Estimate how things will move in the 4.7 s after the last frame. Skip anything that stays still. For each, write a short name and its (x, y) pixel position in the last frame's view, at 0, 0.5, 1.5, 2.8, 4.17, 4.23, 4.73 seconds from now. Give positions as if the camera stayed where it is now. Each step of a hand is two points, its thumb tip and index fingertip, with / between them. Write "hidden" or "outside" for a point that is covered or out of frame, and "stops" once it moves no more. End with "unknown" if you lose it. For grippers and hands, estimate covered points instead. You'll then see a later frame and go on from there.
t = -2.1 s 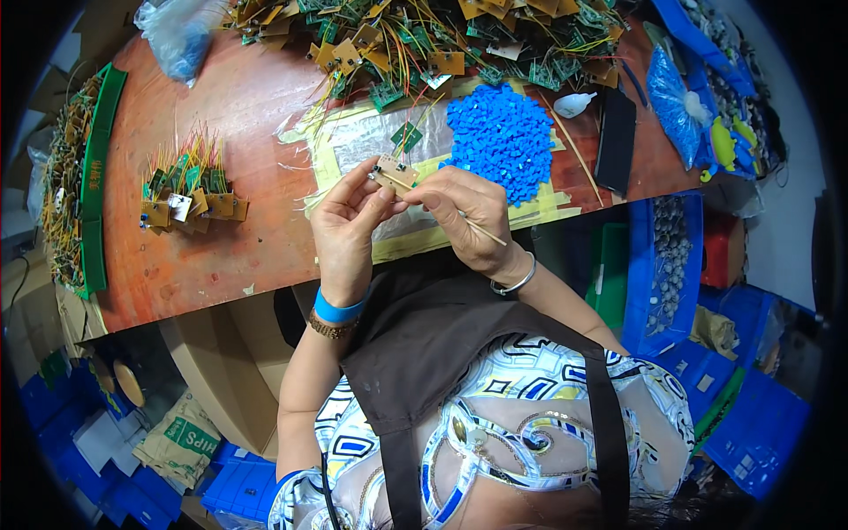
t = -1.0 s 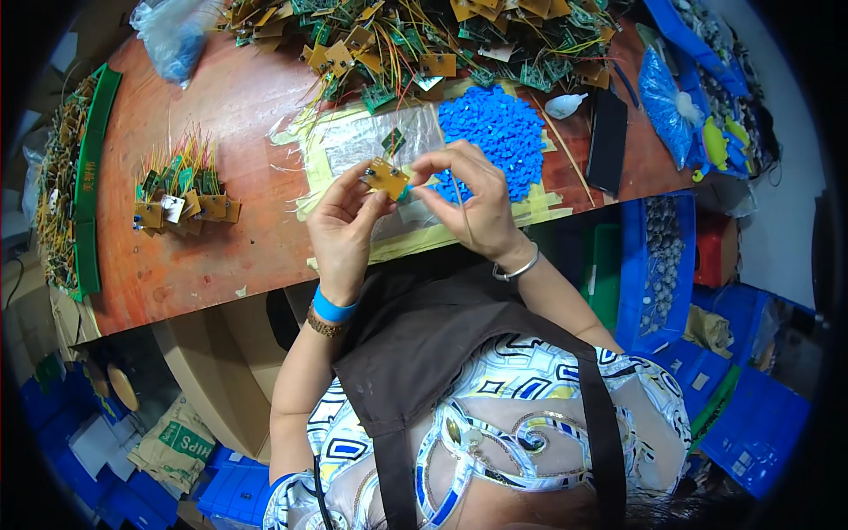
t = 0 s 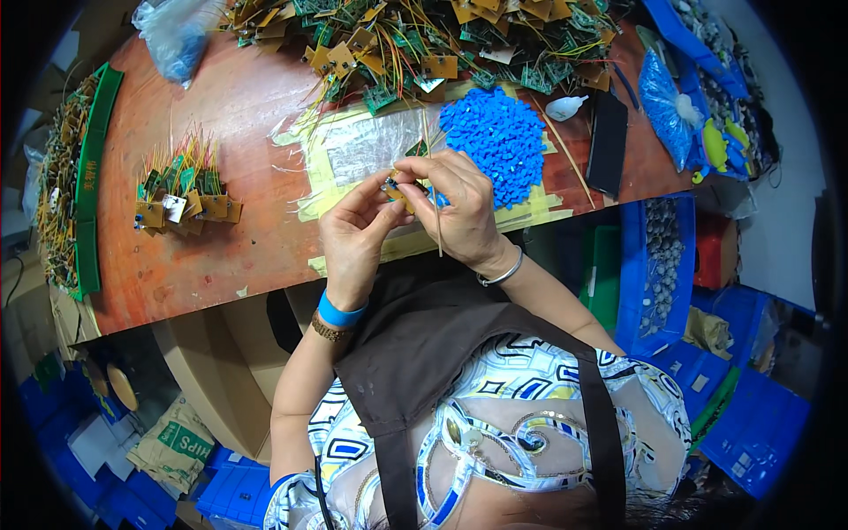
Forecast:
thin wooden stick: (436, 212) (426, 212) (447, 226) (438, 206) hidden hidden hidden
small stack of wired circuit boards: (186, 199) (186, 199) (183, 189) (120, 167) (112, 169) stops
large heap of wired circuit boards: (427, 37) (427, 37) (427, 37) (427, 37) outside stops
left hand: (402, 201)/(397, 170) (375, 188)/(387, 178) (243, 201)/(187, 169) (161, 157)/(118, 154) outside outside/(276, 3) (251, 21)/(255, 23)
right hand: (409, 186)/(405, 164) (398, 193)/(390, 174) (418, 190)/(411, 174) (409, 171)/(405, 156) (399, 90)/(392, 18) (400, 89)/(393, 16) (415, 102)/(422, 17)

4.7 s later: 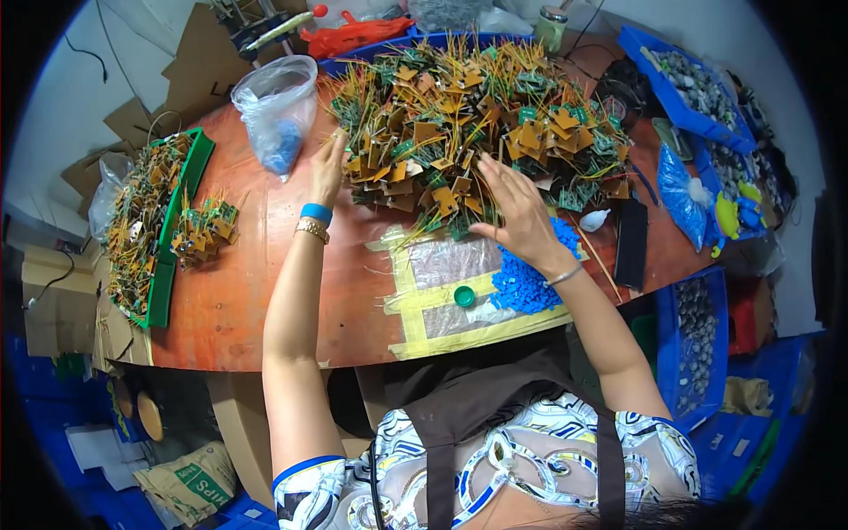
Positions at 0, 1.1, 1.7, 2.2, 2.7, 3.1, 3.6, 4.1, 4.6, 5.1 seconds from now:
thin wooden stick: hidden hidden hidden hidden (752, 245) (574, 249) hidden hidden hidden (512, 325)
brown circuit board with wires: hidden hidden hidden hidden hidden hidden (439, 288) (393, 271) (398, 280) (415, 286)
large heap of wired circuit boards: (474, 132) (485, 182) stops
clear plastic bag of blue caps: (278, 114) (287, 68) (708, 199) (690, 232) (696, 238) (697, 254) (697, 254) (702, 258) (697, 221) (683, 262)
left hand: (345, 137)/(345, 137) (219, 75)/(246, 44) (725, 158)/(726, 167) (673, 205)/(671, 199) (419, 215)/(414, 205) (447, 235)/(443, 233) (442, 304)/(432, 266) (393, 274)/(383, 246) (387, 269)/(389, 255) (410, 291)/(402, 271)
right hand: (480, 227)/(486, 161) (481, 232)/(558, 128) (781, 255)/(814, 267) (687, 225)/(725, 207) (726, 252)/(739, 234) (545, 292)/(555, 261) (456, 302)/(462, 254) (658, 250)/(667, 227) (669, 182)/(665, 170) (504, 312)/(489, 314)

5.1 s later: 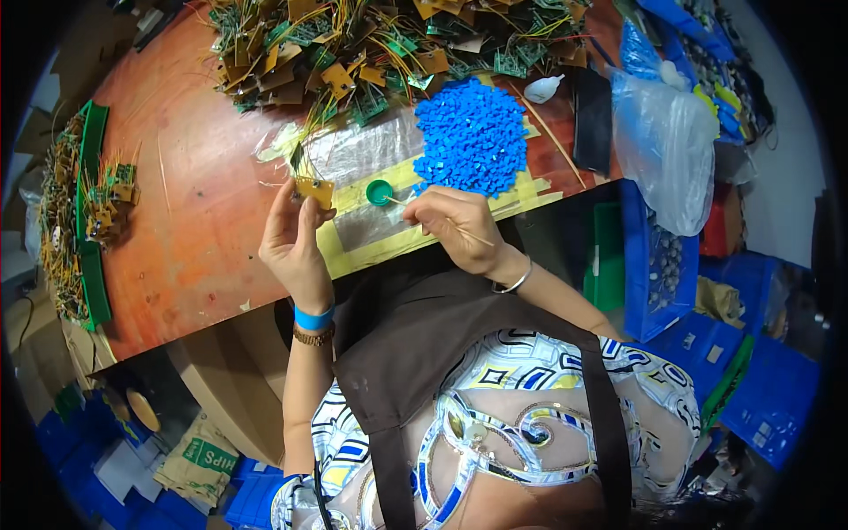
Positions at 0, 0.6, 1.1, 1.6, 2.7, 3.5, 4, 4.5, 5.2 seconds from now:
thin wooden stick: (441, 221) (426, 211) (413, 219) hidden (406, 213) (401, 218) (437, 181) (443, 194) (430, 212)
brown circuit board with wires: (314, 192) (339, 204) (362, 206) (354, 204) (370, 208) (376, 223) (220, 241) stops
small blue plastic cap: hidden hidden hidden hidden (376, 199) hidden hidden (210, 247) (210, 247)
left hand: (308, 200)/(295, 178) (344, 220)/(324, 189) (363, 221)/(342, 186) (357, 221)/(336, 186) (380, 222)/(363, 185) (360, 213)/(364, 193) (201, 231)/(191, 222) (330, 116)/(344, 92) (287, 194)/(284, 184)
right hand: (426, 206)/(411, 210) (425, 193)/(403, 213) (403, 204)/(384, 221) (404, 213)/(395, 209) (383, 203)/(373, 190) (378, 210)/(367, 196) (411, 177)/(405, 164) (417, 191)/(411, 177) (411, 203)/(403, 203)

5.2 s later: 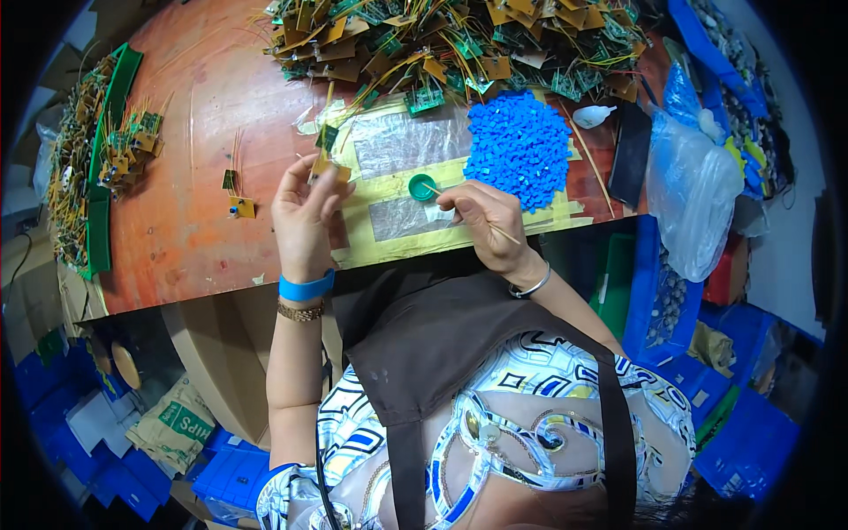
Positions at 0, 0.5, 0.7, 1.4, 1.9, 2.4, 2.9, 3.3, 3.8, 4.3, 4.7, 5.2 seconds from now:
thin wooden stick: (473, 215) (459, 220) (460, 220) (457, 220) (502, 161) (474, 153) (447, 200) (450, 205) hidden hidden hidden hidden
brown circuit board with wires: (330, 171) (394, 195) (406, 194) (413, 188) (391, 183) (400, 185) (415, 196) (414, 199) (408, 196) (396, 188) (273, 203) (260, 209)
left hand: (328, 169)/(324, 158) (385, 187)/(385, 170) (400, 195)/(396, 169) (408, 203)/(398, 168) (389, 198)/(377, 165) (399, 199)/(387, 165) (415, 205)/(410, 171) (417, 207)/(413, 171) (411, 199)/(411, 171) (383, 182)/(393, 168) (262, 192)/(260, 184) (205, 300)/(199, 276)
right hand: (459, 202)/(446, 200) (470, 213)/(428, 209) (459, 211)/(430, 208) (441, 211)/(428, 207) (483, 172)/(481, 157) (468, 167)/(463, 151) (425, 194)/(418, 175) (426, 193)/(421, 168) (420, 187)/(414, 168) (403, 182)/(393, 163) (423, 178)/(414, 158) (432, 198)/(427, 182)

